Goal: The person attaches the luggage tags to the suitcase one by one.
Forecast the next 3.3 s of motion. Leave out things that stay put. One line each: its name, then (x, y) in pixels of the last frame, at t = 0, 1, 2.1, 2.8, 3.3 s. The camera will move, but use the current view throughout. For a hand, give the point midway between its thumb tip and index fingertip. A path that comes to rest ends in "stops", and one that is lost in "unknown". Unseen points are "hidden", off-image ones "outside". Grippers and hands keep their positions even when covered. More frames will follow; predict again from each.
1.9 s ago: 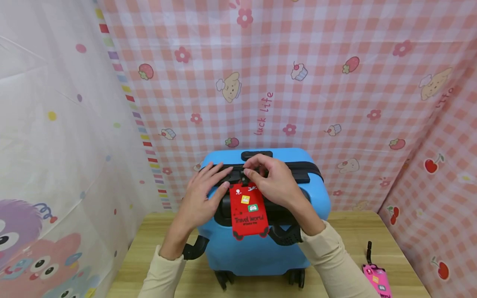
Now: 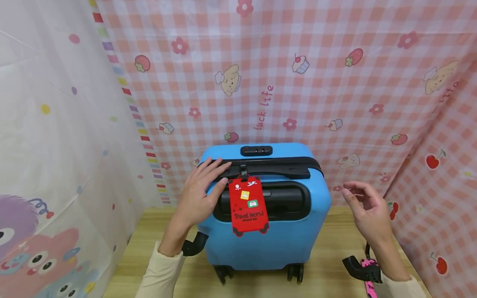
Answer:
right hand: (339, 187) (357, 222) (376, 248) (378, 255) (375, 255)

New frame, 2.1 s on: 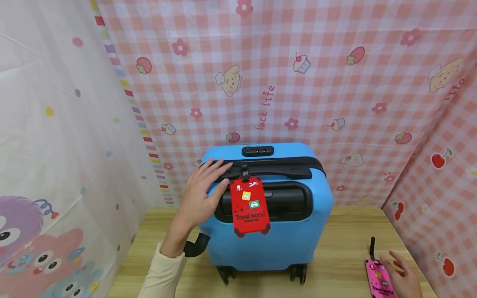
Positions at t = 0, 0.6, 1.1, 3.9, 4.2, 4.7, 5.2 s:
pink luggage tag: (380, 279) (380, 279) (378, 280) hidden (364, 269) (363, 249) (367, 233)

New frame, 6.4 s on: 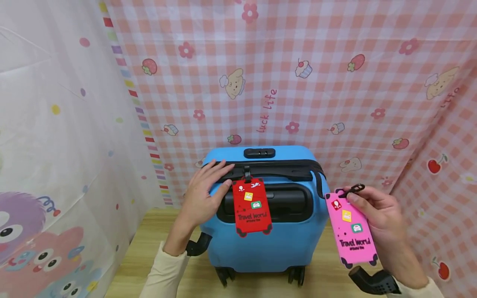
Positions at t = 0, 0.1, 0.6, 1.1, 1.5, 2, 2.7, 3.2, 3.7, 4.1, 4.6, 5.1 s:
pink luggage tag: (351, 228) (348, 231) (330, 236) (317, 225) (309, 214) (307, 206) (304, 213) (301, 216) (291, 210) stops
right hand: (342, 190) (337, 191) (317, 196) (304, 190) (297, 182) (292, 175) (296, 182) (295, 186) (286, 180) (286, 178) (283, 179) (280, 182)

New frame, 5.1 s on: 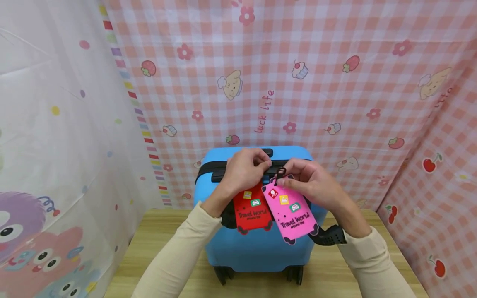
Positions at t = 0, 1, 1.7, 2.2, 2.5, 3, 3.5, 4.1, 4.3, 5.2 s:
pink luggage tag: (289, 209) (283, 204) (284, 204) (283, 204) (280, 202) (277, 203) (278, 203) (282, 204) stops
left hand: (268, 163) (266, 146) (274, 154) (270, 157) (270, 158) (270, 161) stops
right hand: (277, 180) (274, 180) (274, 179) (274, 180) (273, 178) (274, 174) (273, 165) (278, 163) (277, 164) (273, 164)

